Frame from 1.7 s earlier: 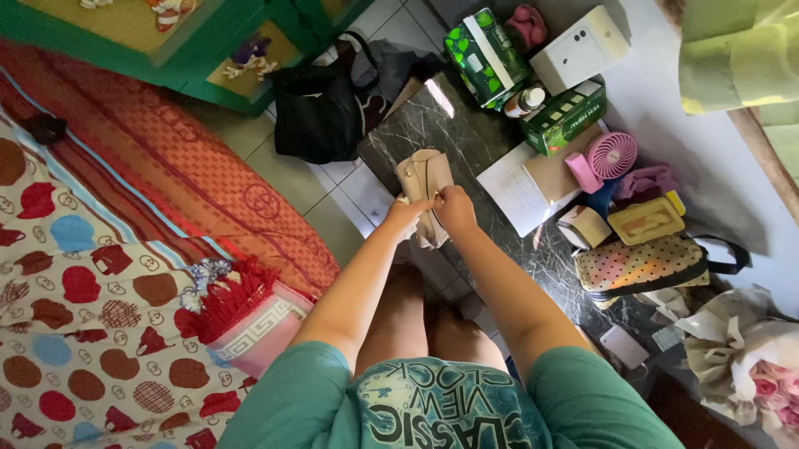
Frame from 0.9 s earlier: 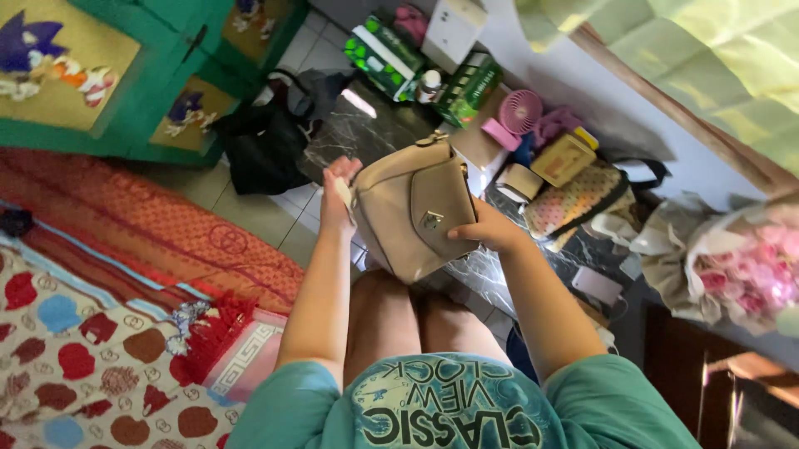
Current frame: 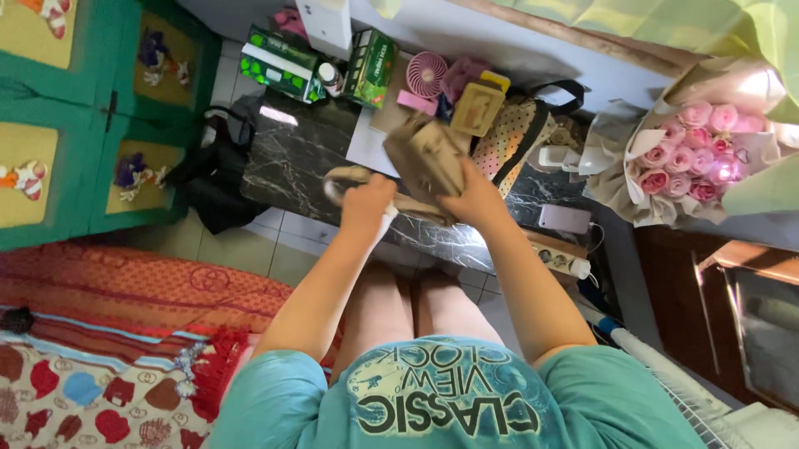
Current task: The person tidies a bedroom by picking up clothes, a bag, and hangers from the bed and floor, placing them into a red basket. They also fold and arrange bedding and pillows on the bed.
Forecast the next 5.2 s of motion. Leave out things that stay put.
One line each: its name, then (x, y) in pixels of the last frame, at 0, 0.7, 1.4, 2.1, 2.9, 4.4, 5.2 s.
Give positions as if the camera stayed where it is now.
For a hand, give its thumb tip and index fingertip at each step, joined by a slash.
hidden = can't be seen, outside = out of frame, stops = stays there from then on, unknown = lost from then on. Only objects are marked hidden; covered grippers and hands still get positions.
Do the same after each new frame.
beige handbag: (424, 160) (466, 185) (466, 195) (400, 212) hidden hidden hidden
crumpled white tissue: (387, 218) (451, 222) (406, 205) (252, 297) (248, 402) (314, 189) (168, 195)
folded pink mat with red fringe: (227, 368) (227, 368) (227, 368) (227, 368) (261, 374) (286, 130) (275, 124)
left hand: (390, 199)/(390, 195) (451, 214)/(453, 206) (419, 209)/(400, 188) (226, 300)/(242, 283) (237, 392)/(253, 389) (293, 162)/(302, 157) (177, 181)/(178, 184)
right hand: (441, 201)/(460, 156) (474, 210)/(483, 178) (463, 232)/(439, 219) (282, 261)/(270, 247) (248, 358)/(257, 346) (272, 166)/(263, 125) (198, 139)/(199, 119)

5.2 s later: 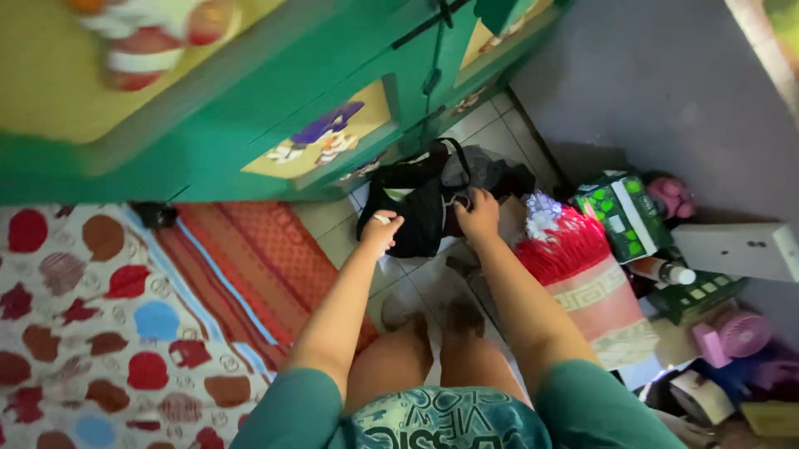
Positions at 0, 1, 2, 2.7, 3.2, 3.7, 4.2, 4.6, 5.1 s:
crumpled white tissue: (382, 221) (401, 220) (391, 236) (345, 355) outside outside outside outside outside
black tote bag: (407, 206) (408, 216) (410, 216) (370, 284) (275, 402) outside outside outside outside
bunch of dark clothes with hangers: (493, 177) (485, 183) (470, 187) (456, 206) (400, 269) (294, 355) (240, 394) (199, 434) (189, 419)
left hand: (403, 219)/(396, 217) (406, 223)/(403, 216) (392, 239)/(390, 235) (361, 340)/(349, 339) outside outside outside outside outside
right hand: (457, 204)/(472, 188) (455, 186)/(480, 193) (438, 191)/(445, 197) (458, 220)/(463, 217) (421, 321)/(428, 305) outside/(281, 431) outside outside outside

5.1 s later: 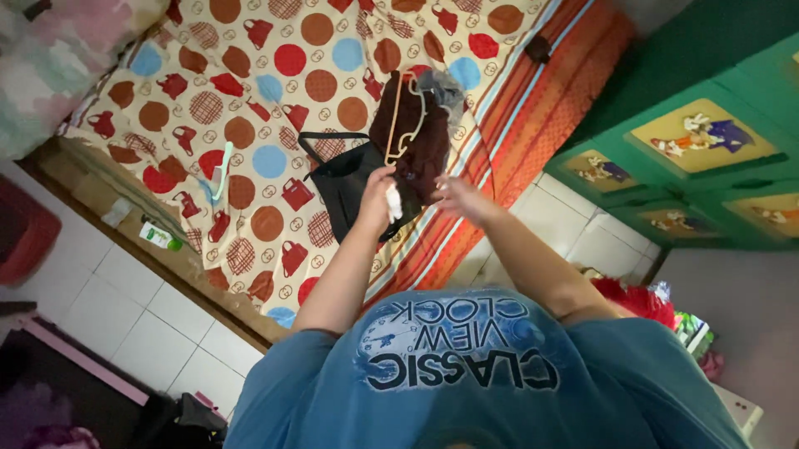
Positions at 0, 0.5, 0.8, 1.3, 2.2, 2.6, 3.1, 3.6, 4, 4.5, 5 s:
crumpled white tissue: (393, 202) (444, 204) (446, 160) (449, 98) (432, 110) (428, 145) (515, 215) (611, 291) (598, 359) (579, 344) (559, 323)
small dark hair claw: (538, 50) (538, 50) (538, 50) (538, 50) (541, 55) (564, 90) (558, 193) (622, 312) (618, 417) (579, 384) (586, 387)
left hand: (386, 181)/(393, 171) (450, 206)/(449, 174) (435, 163)/(439, 154) (459, 94)/(454, 87) (440, 106)/(437, 102) (438, 142)/(437, 138) (547, 203)/(537, 212) (618, 310)/(612, 299) (612, 367)/(607, 364) (595, 344)/(591, 342) (574, 318)/(569, 318)
right hand: (446, 177)/(437, 181) (464, 158)/(429, 170) (496, 131)/(459, 141) (556, 62)/(539, 75) (541, 44)/(550, 41) (601, 72)/(578, 71) (603, 169)/(572, 167) (645, 313)/(641, 307) (624, 418)/(623, 418) (574, 385)/(583, 389) (582, 382)/(600, 397)

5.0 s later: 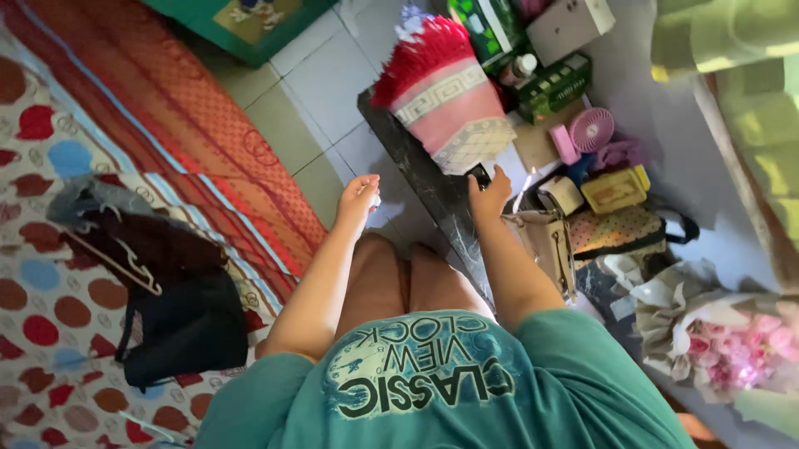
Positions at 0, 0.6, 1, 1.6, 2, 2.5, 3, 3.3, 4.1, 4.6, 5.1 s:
crumpled white tissue: (375, 200) (264, 251) (220, 302) (136, 374) (156, 393) hidden hidden hidden hidden hidden hidden
black tote bag: (185, 327) (185, 327) (185, 327) (186, 323) (186, 330) (205, 313) (180, 329) (200, 314) (224, 279) stops
bunch of dark clothes with hangers: (131, 237) (131, 237) (131, 237) (131, 237) (126, 242) (127, 240) (114, 248) (89, 273) (101, 261) (123, 236) (133, 235)
left hand: (373, 182)/(377, 180) (242, 241)/(249, 233) (201, 294)/(196, 298) (132, 362)/(122, 371) (154, 384)/(142, 392) (215, 354)/(215, 358) (90, 387)/(97, 387) (137, 365)/(145, 375) (146, 332)/(157, 331) (147, 341)/(158, 341) (152, 332)/(158, 330)
right hand: (470, 179)/(495, 166) (298, 149)/(296, 141) (211, 205)/(214, 197) (140, 238)/(160, 223) (111, 258)/(146, 245) (121, 250)/(132, 226) (132, 264)/(110, 240) (127, 301)/(124, 286) (96, 279)/(67, 250) (101, 252)/(139, 241) (131, 242)/(127, 225)

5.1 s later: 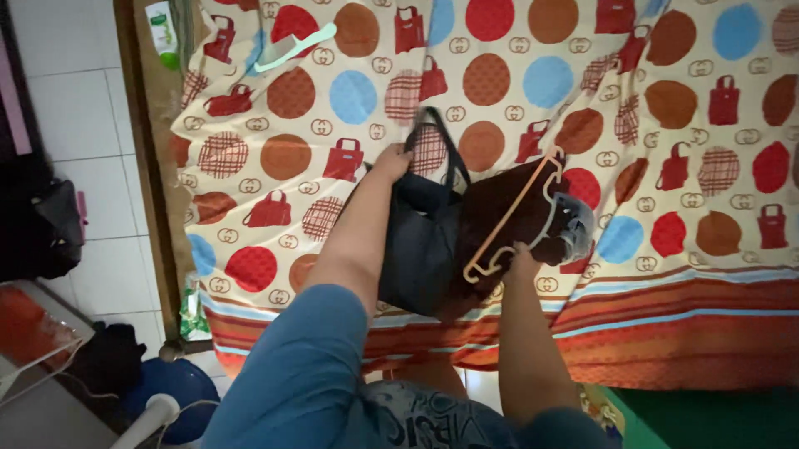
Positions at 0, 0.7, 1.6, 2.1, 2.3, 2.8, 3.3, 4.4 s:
black tote bag: (418, 243) (388, 285) outside outside outside outside outside outside
bunch of dark clothes with hangers: (518, 222) (517, 230) (470, 264) (257, 283) (198, 296) (146, 249) (48, 158) outside
left hand: (410, 151)/(408, 149) (383, 241)/(383, 218) outside outside outside outside outside outside
right hand: (517, 239)/(531, 234) (526, 261)/(544, 244) (481, 379)/(506, 315) (183, 424)/(203, 360) (87, 435)/(107, 368) outside outside outside

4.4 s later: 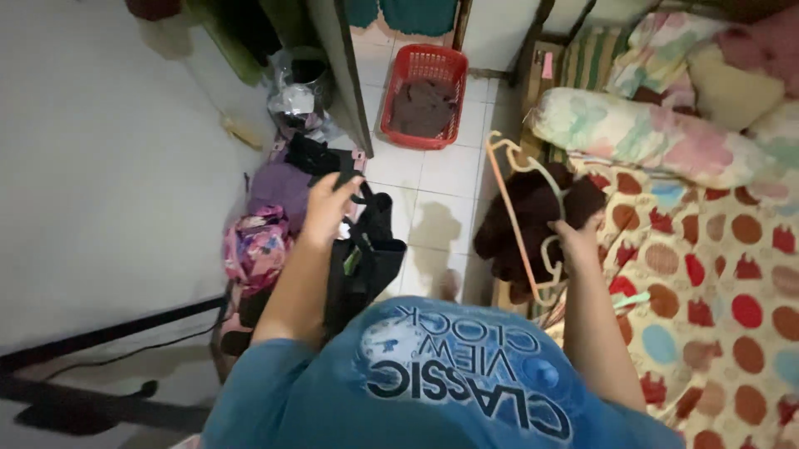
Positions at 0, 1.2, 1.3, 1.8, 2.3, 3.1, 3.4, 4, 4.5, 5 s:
crumpled white tissue: (343, 229) (368, 55) (373, 49) (397, 20) (373, 56) (287, 172) (298, 112) (295, 38) hidden hidden
black tote bag: (367, 259) (384, 39) (390, 31) (414, 8) (401, 64) (271, 170) (257, 153) (275, 106) (247, 118) (283, 206)
bunch of dark clothes with hangers: (537, 227) (457, 90) (451, 81) (412, 94) stops
left hand: (357, 181)/(356, 184) (374, 21)/(372, 31) (377, 16)/(374, 24) outside (333, 18)/(350, 35) (249, 123)/(243, 125) (236, 135)/(237, 140) (244, 105)/(249, 109) (241, 125)/(241, 131) (261, 183)/(254, 183)
right hand: (552, 223)/(573, 201) (456, 17)/(456, 24) (450, 9)/(449, 19) outside (381, 47)/(369, 50) (301, 164)/(294, 159) (301, 106)/(294, 108) (289, 20)/(282, 22) (284, 98)/(286, 105) (269, 194)/(255, 196)

